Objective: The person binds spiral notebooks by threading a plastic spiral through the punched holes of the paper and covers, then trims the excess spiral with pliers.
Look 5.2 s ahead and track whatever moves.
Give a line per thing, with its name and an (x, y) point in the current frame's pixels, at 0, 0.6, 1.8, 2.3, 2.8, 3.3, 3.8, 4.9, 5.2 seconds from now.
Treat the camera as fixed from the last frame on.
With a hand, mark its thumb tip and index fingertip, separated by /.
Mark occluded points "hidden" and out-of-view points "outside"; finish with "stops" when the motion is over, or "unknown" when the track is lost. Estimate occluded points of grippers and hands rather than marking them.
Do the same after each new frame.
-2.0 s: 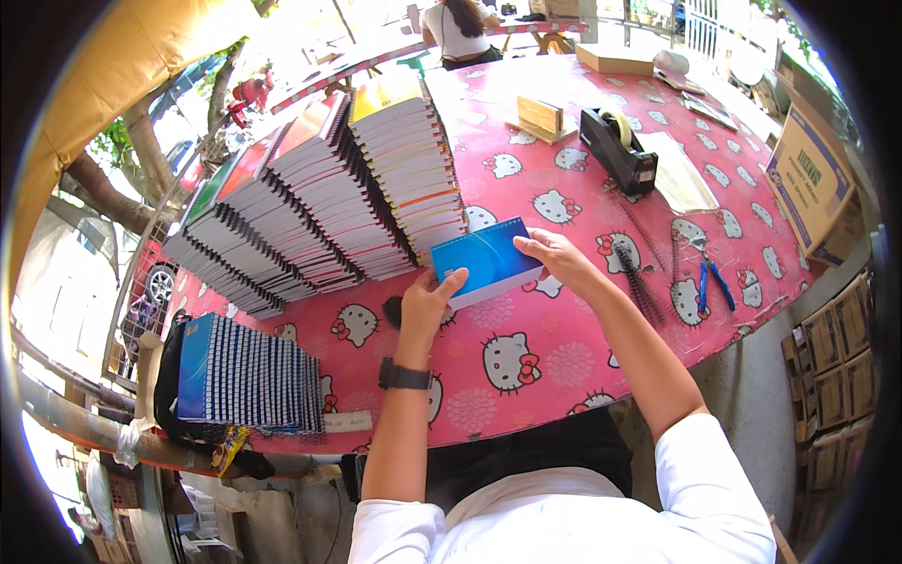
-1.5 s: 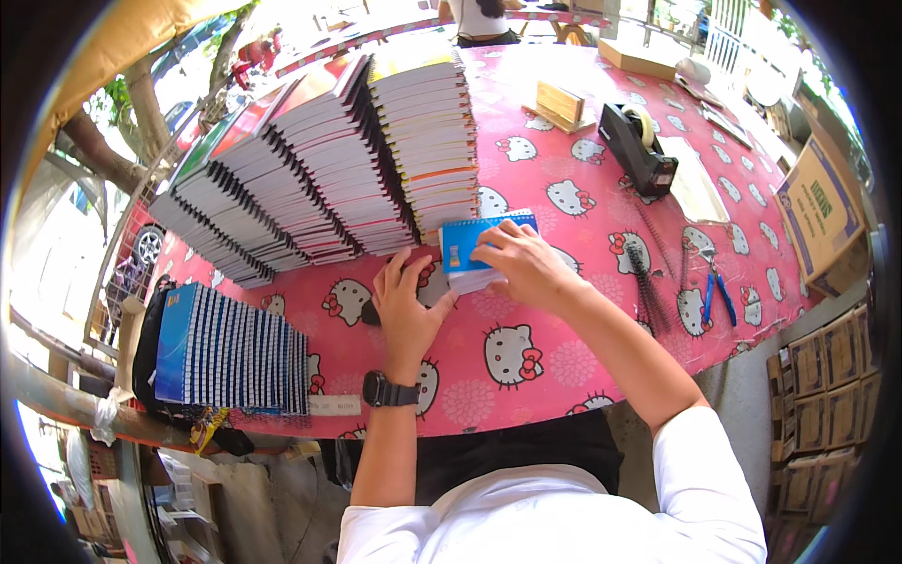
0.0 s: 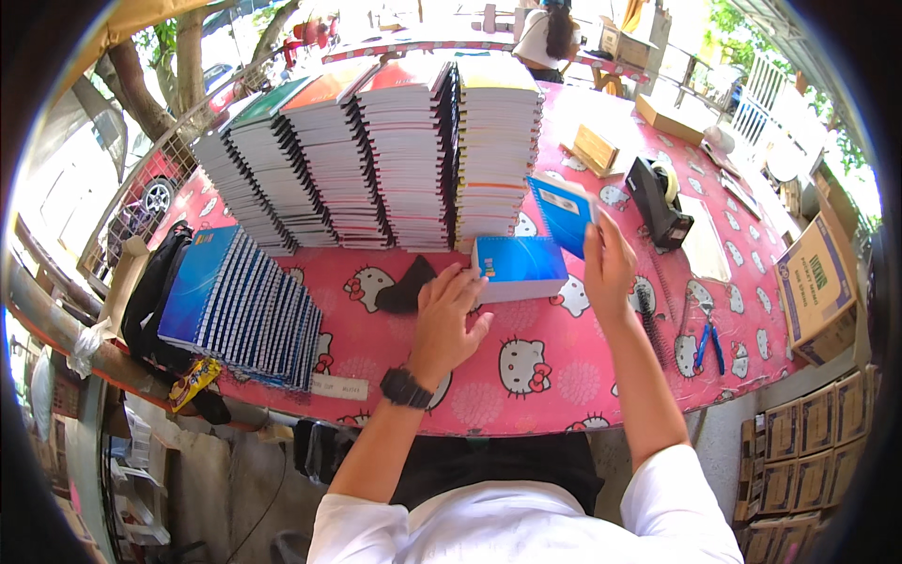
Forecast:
small blue notebook: (564, 214) (477, 355) (501, 359) (488, 365) (483, 368) (469, 369) (465, 374) (463, 386) (478, 378)
black rubber pad: (406, 288) (406, 288) (406, 288) (406, 288) (406, 288) (406, 288) (400, 296) (545, 402) (528, 375)
black plastic spiral coil: hidden hidden (585, 352) (561, 361) (557, 373) (564, 399) (544, 401) (542, 409) (542, 411)
left hand: (479, 312)/(483, 279) (468, 359)/(456, 327) (508, 364)/(512, 351) (505, 372)/(510, 359) (500, 374)/(503, 362) (522, 389)/(523, 368) (507, 390)/(508, 370) (485, 403)/(484, 389) (498, 398)/(496, 370)
right hand: (578, 236)/(575, 217) (514, 336)/(511, 327) (576, 353)/(565, 329) (540, 372)/(540, 354) (536, 382)/(525, 355) (448, 310)/(452, 263) (401, 311)/(415, 281) (562, 410)/(528, 389) (543, 396)/(524, 374)

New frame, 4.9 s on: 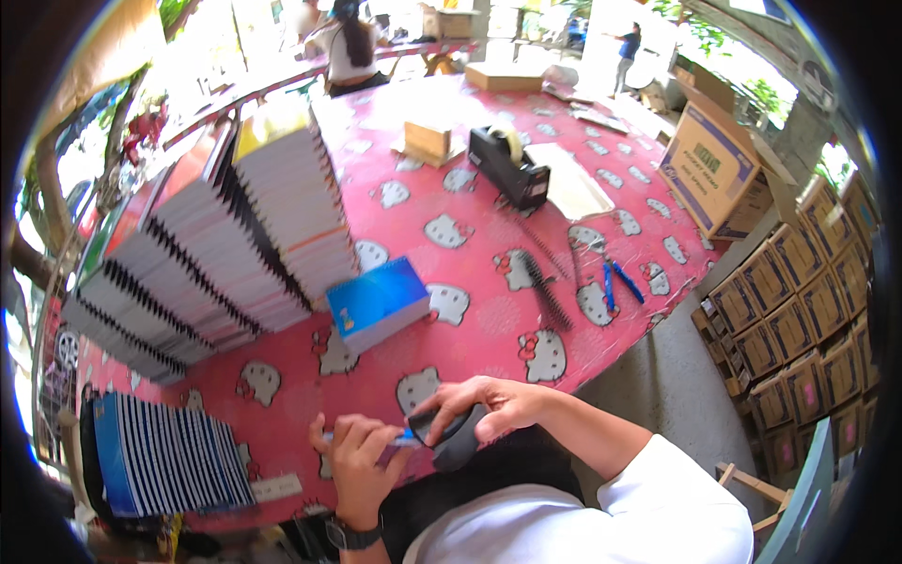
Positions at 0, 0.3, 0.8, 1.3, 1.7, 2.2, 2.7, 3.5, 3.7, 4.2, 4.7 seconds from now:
small blue notebook: (378, 440) (388, 426) (388, 416) (403, 401) (404, 399) (390, 407) (406, 420) (391, 425) (395, 438) (407, 431) (407, 424)
black rubber pad: (451, 434) (430, 409) (405, 399) (397, 377) (405, 363) (414, 413) (396, 393) (419, 442) (425, 392) (443, 370) (406, 399)
black plastic spiral coil: (464, 430) (464, 432) (457, 417) (443, 388) (443, 386) (445, 396) (447, 406) (448, 419) (449, 422) (454, 412) (448, 406)
left hand: (407, 445)/(398, 435) (418, 435)/(399, 413) (402, 419)/(344, 386) (393, 402)/(363, 390) (383, 398)/(364, 384) (376, 401)/(365, 391) (385, 424)/(368, 412) (378, 422)/(365, 406) (403, 436)/(380, 411) (407, 439)/(396, 421) (384, 432)/(372, 417)
right hand: (473, 433)/(435, 423) (453, 424)/(429, 405) (431, 399)/(411, 387) (413, 378)/(400, 372) (421, 382)/(398, 354) (448, 435)/(409, 409) (419, 396)/(408, 390) (455, 465)/(414, 433) (464, 438)/(429, 361) (475, 386)/(446, 356) (439, 394)/(419, 392)

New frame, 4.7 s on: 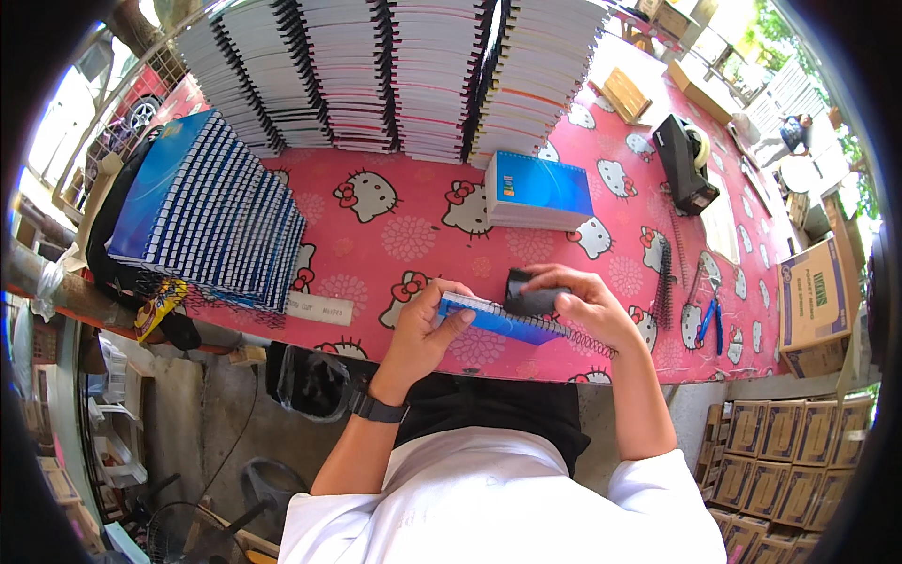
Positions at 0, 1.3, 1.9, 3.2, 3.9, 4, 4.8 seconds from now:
small blue notebook: (500, 320) (483, 305) (502, 301) (501, 319) (506, 355) (511, 344) (505, 338)
black rubber pad: (533, 293) (605, 277) stops
blue-handled pliers: (712, 317) (710, 314) (502, 356) (497, 351) (573, 355) (617, 293) (631, 242)
black plastic spiral coil: (550, 326) (504, 265) (520, 267) (513, 292) (516, 329) (525, 317) (536, 339)
left hand: (473, 314)/(469, 294) (464, 280)/(457, 275) (474, 293)/(469, 283) (472, 298)/(474, 304) (495, 335)/(498, 315) (486, 329)/(489, 310) (469, 334)/(463, 314)
right hand: (570, 307)/(530, 297) (695, 324)/(721, 320) (518, 361)/(466, 353) (515, 327)/(463, 354) (608, 327)/(546, 344) (646, 297)/(585, 278) (589, 311)/(591, 272)

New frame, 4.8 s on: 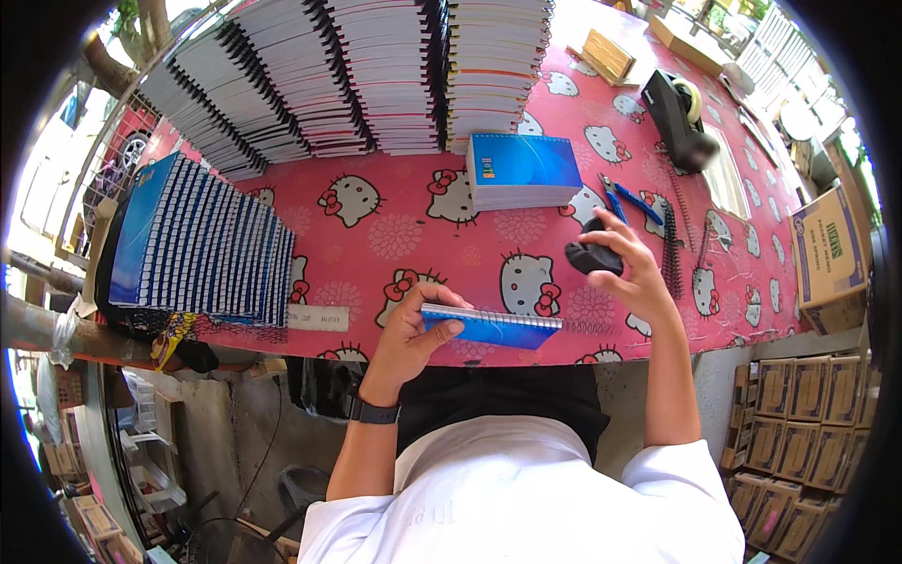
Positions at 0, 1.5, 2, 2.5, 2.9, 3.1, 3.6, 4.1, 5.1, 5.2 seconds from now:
small blue notebook: (492, 327) (466, 326) (376, 335) (76, 249) (148, 239) (144, 230) (131, 229) stops
small blue notebook: hidden hidden hidden hidden hidden hidden (507, 155) (505, 157) (454, 256) (443, 259)
black rubber pad: (593, 250) (517, 278) (517, 278) (517, 278) (517, 278) (517, 278) (517, 278) (524, 282) (554, 268) (554, 268)
black plastic spiral coil: (533, 321) (472, 317) (231, 282) (62, 249) (132, 235) hidden hidden hidden hidden hidden
left hand: (462, 324)/(453, 305) (477, 319)/(455, 303) (408, 323)/(369, 289) (93, 273)/(70, 264) (114, 268)/(120, 240) (112, 263)/(122, 236) (163, 369)/(147, 352) (513, 324)/(521, 292) (375, 237)/(407, 220) (367, 261)/(387, 242)
right hand: (587, 285)/(586, 242) (457, 338)/(463, 307) (391, 328)/(383, 307) (108, 146)/(137, 71) (157, 159)/(174, 152) (161, 161)/(174, 144) (499, 187)/(494, 164) (509, 196)/(504, 173) (465, 310)/(449, 288) (461, 312)/(450, 292)

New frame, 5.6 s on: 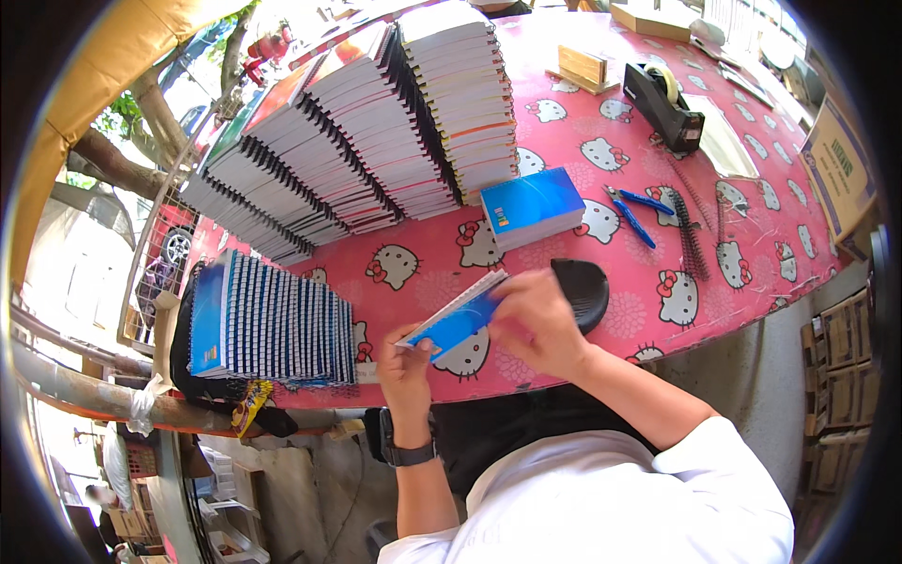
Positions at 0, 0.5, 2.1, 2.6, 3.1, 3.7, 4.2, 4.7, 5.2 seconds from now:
small blue notebook: (455, 319) (488, 320) (498, 342) (481, 345) (484, 343) (482, 353) (477, 357) (492, 355) (472, 354)
black rubber pad: (581, 293) (581, 293) (581, 293) (581, 293) (571, 289) (546, 323) (513, 320) (499, 303) (508, 290)
black plastic spiral coil: hidden hidden (576, 323) (582, 354) (585, 355) (576, 357) (543, 356) (517, 346) (476, 326)
left hand: (431, 339)/(418, 321) (464, 338)/(452, 307) (507, 346)/(515, 336) (545, 356)/(536, 337) (542, 356)/(537, 337) (528, 359)/(508, 325) (506, 358)/(455, 322) (506, 355)/(465, 340) (479, 338)/(465, 325)
right hand: (493, 335)/(496, 313) (483, 296)/(486, 284) (560, 336)/(546, 324) (566, 328)/(545, 293) (585, 329)/(563, 280) (560, 355)/(545, 321) (528, 342)/(517, 315) (504, 326)/(505, 292) (487, 337)/(478, 305)

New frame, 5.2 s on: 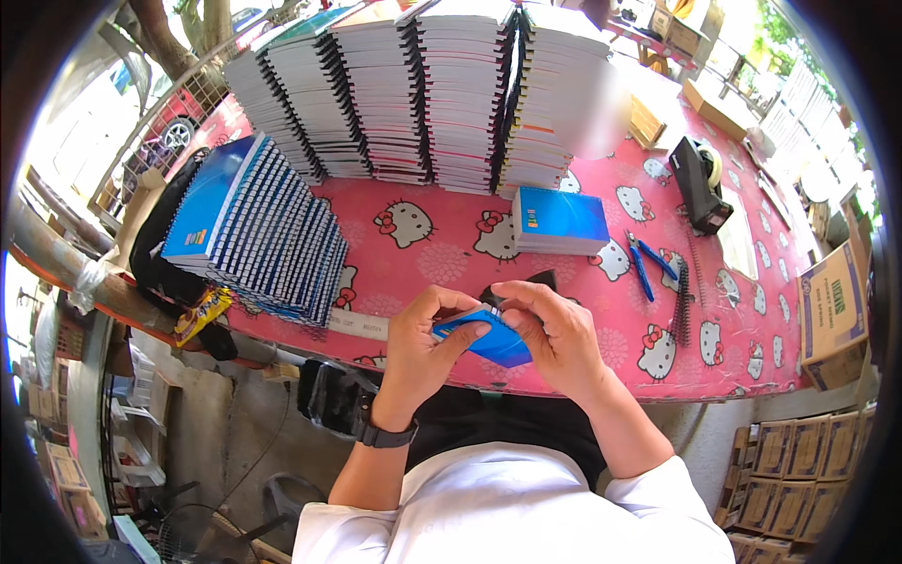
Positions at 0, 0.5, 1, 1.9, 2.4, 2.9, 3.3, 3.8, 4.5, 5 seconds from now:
small blue notebook: (486, 334) (479, 336) (363, 322) (213, 191) stops
small blue notebook: hidden hidden hidden hidden (554, 211) (548, 210) (498, 257) (493, 313) (514, 317) (511, 318)
black rubber pad: (536, 286) (536, 286) (536, 286) (536, 286) (536, 286) (435, 245) (422, 249) stops
black plastic spiral coil: (486, 310) (493, 333) hidden hidden hidden hidden hidden hidden hidden hidden
left hand: (483, 322)/(473, 305) (466, 339)/(457, 321) (385, 307)/(347, 272) (141, 228)/(180, 194) (506, 338)/(509, 297) (425, 274)/(419, 246) (470, 261)/(489, 255) (474, 319)/(473, 284) (498, 322)/(519, 308) (514, 320)/(521, 306)
right hand: (495, 324)/(499, 290) (470, 350)/(481, 318) (411, 294)/(404, 273) (258, 124)/(263, 112) (557, 247)/(558, 225) (549, 239)/(548, 222) (520, 295)/(520, 277) (534, 287)/(532, 285) (680, 290)/(690, 279) (694, 269)/(692, 241)

